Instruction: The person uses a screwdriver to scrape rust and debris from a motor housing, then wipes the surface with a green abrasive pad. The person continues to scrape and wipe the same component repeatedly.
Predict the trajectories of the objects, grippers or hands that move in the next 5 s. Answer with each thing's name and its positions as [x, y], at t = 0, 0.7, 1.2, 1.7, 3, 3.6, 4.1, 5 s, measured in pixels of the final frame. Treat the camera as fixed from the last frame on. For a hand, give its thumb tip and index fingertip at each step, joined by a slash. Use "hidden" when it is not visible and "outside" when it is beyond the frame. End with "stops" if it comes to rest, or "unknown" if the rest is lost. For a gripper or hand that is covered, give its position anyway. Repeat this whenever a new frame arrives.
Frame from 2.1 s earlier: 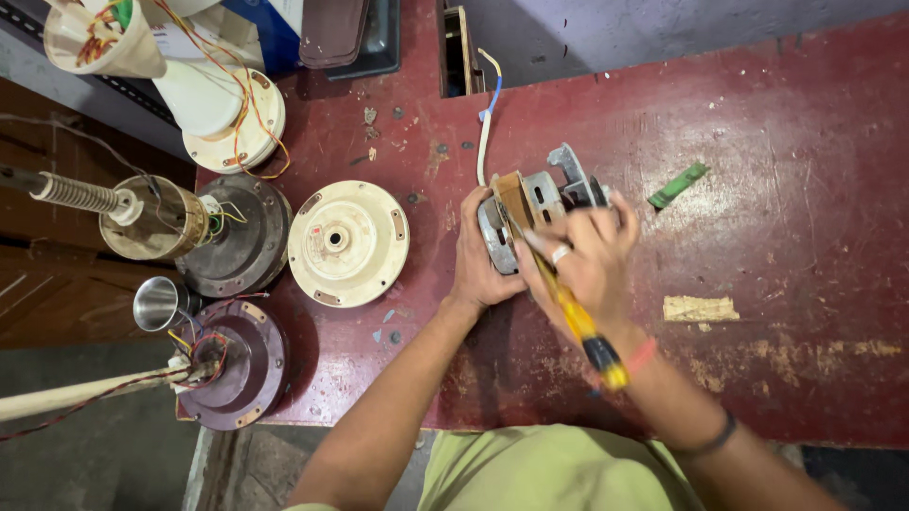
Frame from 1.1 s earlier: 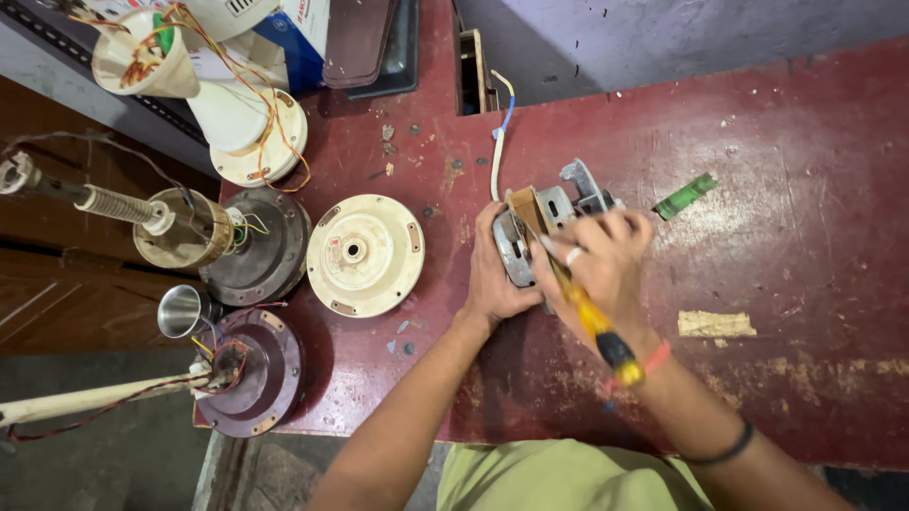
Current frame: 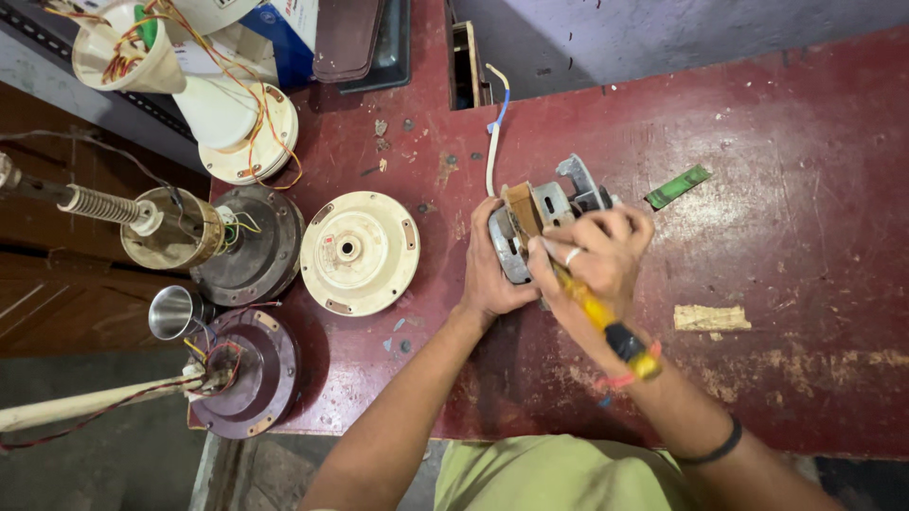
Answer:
yellow-handled screwdriver: [595, 309] [585, 302] [586, 333] [594, 326] [593, 344] [584, 326] [590, 323] [581, 349]

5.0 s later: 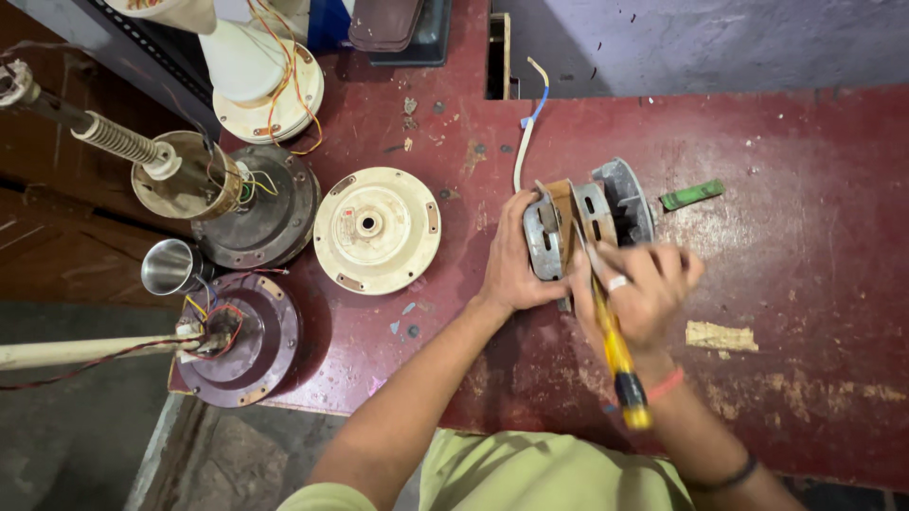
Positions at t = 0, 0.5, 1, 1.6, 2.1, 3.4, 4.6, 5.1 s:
yellow-handled screwdriver: [614, 343] [608, 331] [613, 295] [641, 373] [619, 332] [620, 331] [668, 371] [680, 388]
left hand: [573, 276]/[533, 192] [575, 275]/[534, 191] [576, 273]/[535, 190] [581, 273]/[536, 187] [576, 270]/[534, 187] [578, 268]/[533, 189] [587, 282]/[551, 186] [598, 277]/[547, 191]
right hand: [573, 250]/[585, 251] [573, 247]/[587, 245] [575, 231]/[585, 229] [592, 275]/[603, 273] [582, 250]/[592, 248] [582, 240]/[582, 242] [599, 288]/[607, 283] [601, 285]/[614, 284]

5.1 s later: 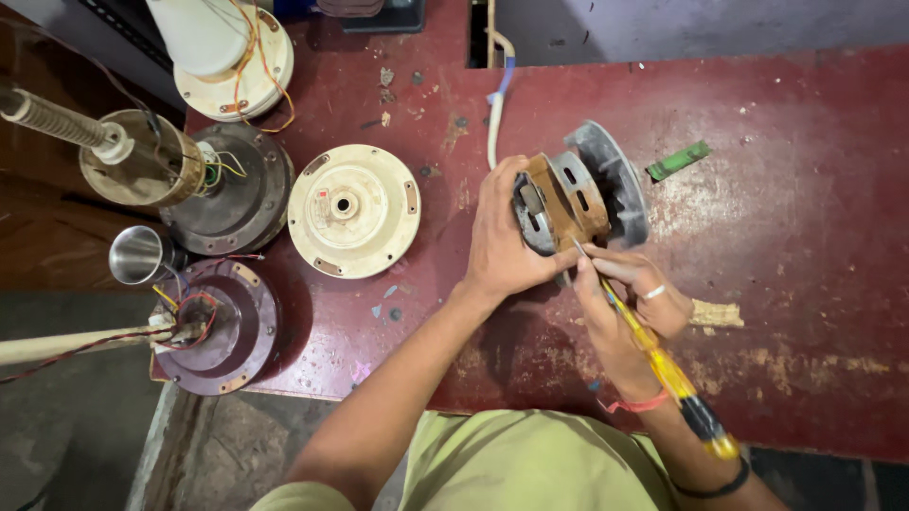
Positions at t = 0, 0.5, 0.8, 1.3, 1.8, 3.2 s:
yellow-handled screwdriver: [662, 363] [639, 316] [615, 338] [622, 335] [625, 356] [595, 302]
left hand: [580, 250]/[525, 158] [579, 238]/[519, 156] [576, 249]/[520, 157] [560, 249]/[526, 154] [565, 250]/[523, 151] [560, 241]/[525, 154]
right hand: [582, 258]/[595, 257] [569, 230]/[581, 229] [563, 251]/[573, 238] [564, 257]/[584, 258] [576, 289]/[572, 259] [552, 248]/[566, 240]

